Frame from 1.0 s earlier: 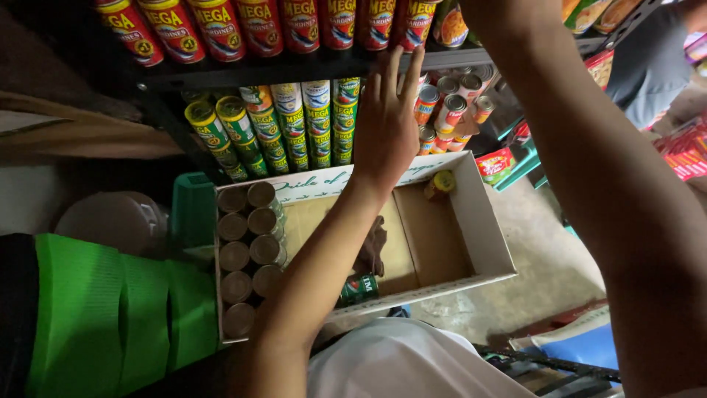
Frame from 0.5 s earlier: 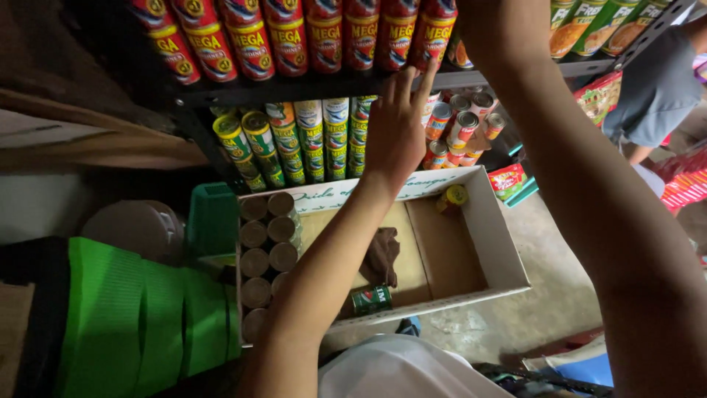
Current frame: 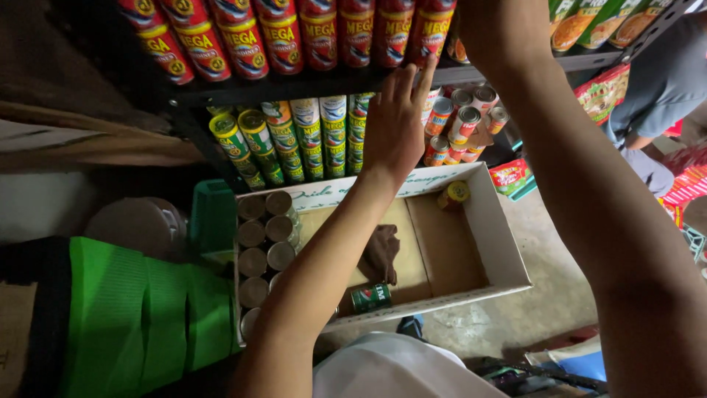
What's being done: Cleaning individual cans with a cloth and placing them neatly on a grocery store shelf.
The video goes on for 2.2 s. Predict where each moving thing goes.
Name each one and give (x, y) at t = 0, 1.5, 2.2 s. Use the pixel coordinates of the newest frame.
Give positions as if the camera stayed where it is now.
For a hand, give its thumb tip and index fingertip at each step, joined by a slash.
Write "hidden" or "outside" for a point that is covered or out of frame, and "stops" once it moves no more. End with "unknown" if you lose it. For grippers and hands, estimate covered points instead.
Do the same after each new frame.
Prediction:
small yellow can: (453, 196) (445, 214) (450, 214)
left hand: (412, 109)/(429, 55) (426, 88)/(425, 39) (426, 90)/(421, 45)

